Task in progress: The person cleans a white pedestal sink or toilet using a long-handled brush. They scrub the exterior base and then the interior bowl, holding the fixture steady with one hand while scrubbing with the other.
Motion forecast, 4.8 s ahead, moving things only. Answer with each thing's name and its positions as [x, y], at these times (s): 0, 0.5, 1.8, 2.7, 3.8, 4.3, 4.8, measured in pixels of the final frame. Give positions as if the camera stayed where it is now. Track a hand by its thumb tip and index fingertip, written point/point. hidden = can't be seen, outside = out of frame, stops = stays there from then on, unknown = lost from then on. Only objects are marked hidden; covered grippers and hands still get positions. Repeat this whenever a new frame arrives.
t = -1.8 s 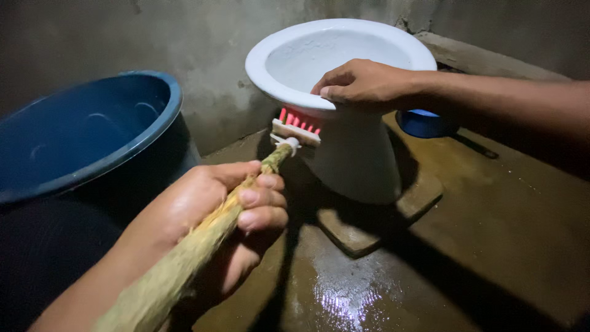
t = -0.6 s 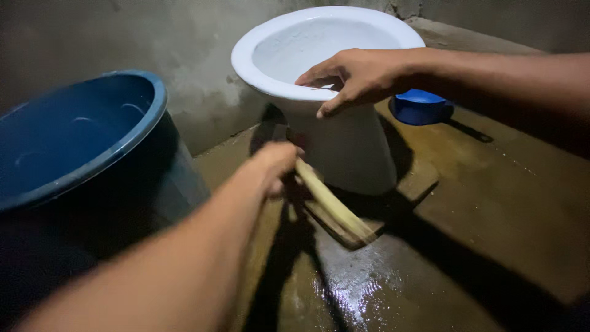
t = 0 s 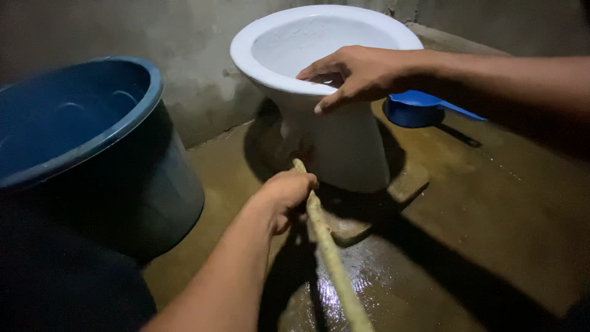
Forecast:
scrub brush with long wooden handle: [315, 210] [252, 107] [229, 117] [219, 110] [223, 108] [239, 113] [265, 102]
left hand: [311, 181]/[310, 185] [245, 136]/[257, 125] [256, 119]/[243, 125] [242, 108]/[224, 117] [251, 112]/[245, 123] [272, 122]/[270, 126] [292, 115]/[283, 121]
right hand: [323, 114]/[304, 76] [321, 101]/[307, 75] [321, 113]/[289, 68] [327, 106]/[289, 71] [328, 92]/[308, 71] [306, 101]/[281, 70] [305, 103]/[288, 78]

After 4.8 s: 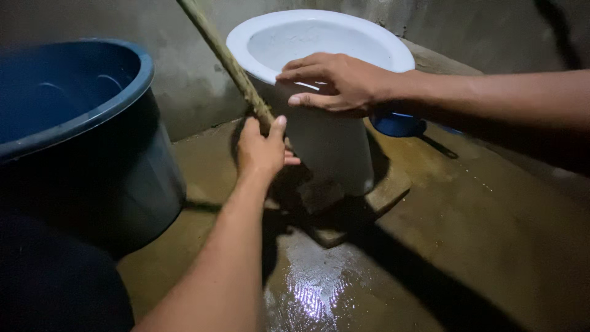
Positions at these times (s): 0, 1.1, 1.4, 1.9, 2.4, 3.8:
scrub brush with long wooden handle: [256, 101] [452, 85] [456, 85] [443, 81] [434, 83] [466, 86]
left hand: [283, 116]/[273, 121] [274, 74]/[241, 70] [280, 77]/[238, 74] [309, 83]/[239, 80] [318, 86]/[245, 84] [314, 93]/[289, 89]
right hand: [297, 105]/[281, 79] [485, 53]/[475, 55] [465, 68]/[457, 71] [448, 58]/[445, 64] [446, 56]/[443, 66] [468, 75]/[470, 70]

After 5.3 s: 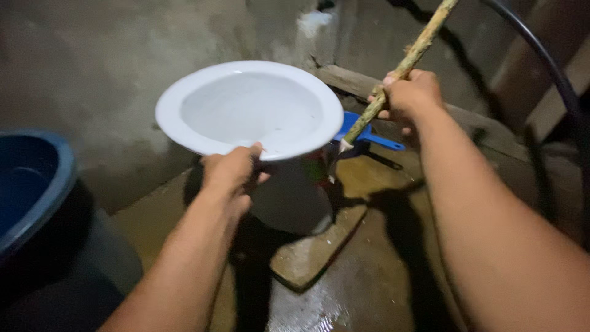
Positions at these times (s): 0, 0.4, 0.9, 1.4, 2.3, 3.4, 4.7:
scrub brush with long wooden handle: [392, 81] [388, 89] [387, 89] [385, 94] [390, 95] [387, 113] [378, 114]
left hand: [260, 145]/[249, 145] [260, 146]/[252, 147] [262, 144]/[255, 146] [260, 145]/[247, 147] [262, 143]/[229, 153] [265, 144]/[250, 148] [264, 144]/[254, 147]
right hand: [385, 82]/[386, 81] [390, 74]/[386, 83] [384, 85]/[383, 84] [371, 102]/[371, 103] [376, 102]/[378, 105] [369, 133]/[376, 135] [361, 132]/[369, 135]

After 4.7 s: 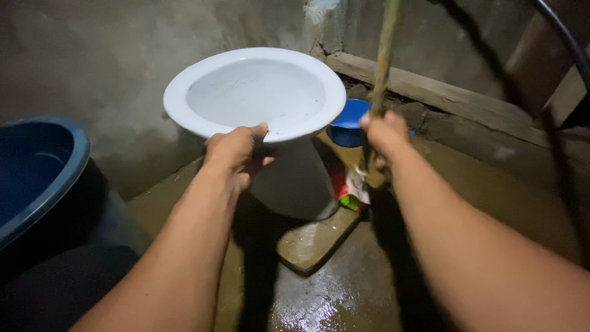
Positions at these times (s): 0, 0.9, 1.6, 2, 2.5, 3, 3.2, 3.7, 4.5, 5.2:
scrub brush with long wooden handle: [378, 97] [358, 88] [367, 80] [383, 93] [377, 68] [369, 78] [365, 80] [380, 71] [382, 70] [369, 88]
right hand: [361, 115]/[370, 119] [345, 107]/[354, 110] [354, 90]/[360, 86] [356, 100]/[361, 96] [365, 76]/[365, 71] [348, 86]/[352, 83] [344, 78]/[355, 98] [356, 84]/[353, 93] [365, 73]/[367, 78] [346, 105]/[345, 102]

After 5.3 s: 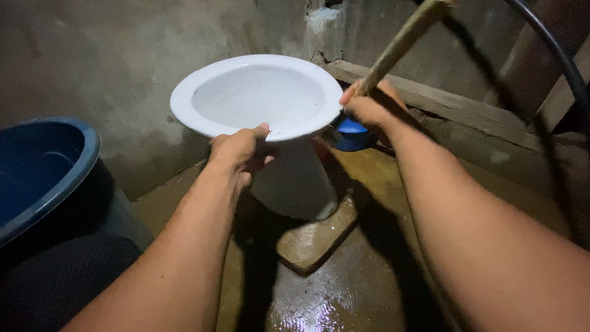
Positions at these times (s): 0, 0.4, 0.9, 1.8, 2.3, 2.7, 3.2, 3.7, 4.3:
scrub brush with long wooden handle: [367, 86] [377, 90] [375, 90] [374, 103] [395, 89] [387, 98] [369, 89] [362, 98] [360, 91]
right hand: [346, 108]/[344, 103] [351, 107]/[347, 105] [350, 105]/[348, 101] [357, 119]/[356, 121] [363, 94]/[366, 94] [377, 95]/[369, 95] [349, 99]/[343, 98] [345, 109]/[340, 111] [339, 90]/[337, 93]

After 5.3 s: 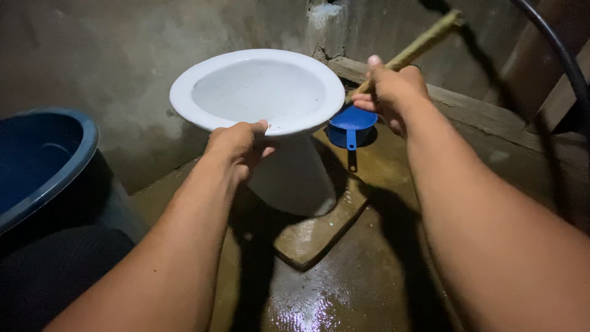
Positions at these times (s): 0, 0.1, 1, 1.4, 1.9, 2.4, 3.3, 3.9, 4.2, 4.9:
scrub brush with long wooden handle: [383, 74] [388, 70] [362, 96] [366, 87] [387, 72] [379, 80] [389, 83] [376, 102] [377, 93] [380, 119]
right hand: [373, 59]/[369, 79] [381, 54]/[377, 74] [341, 98]/[337, 100] [352, 88]/[354, 93] [393, 32]/[390, 54] [369, 70]/[374, 83] [379, 77]/[379, 87] [363, 96]/[370, 101] [369, 78]/[373, 86] [373, 112]/[374, 126]

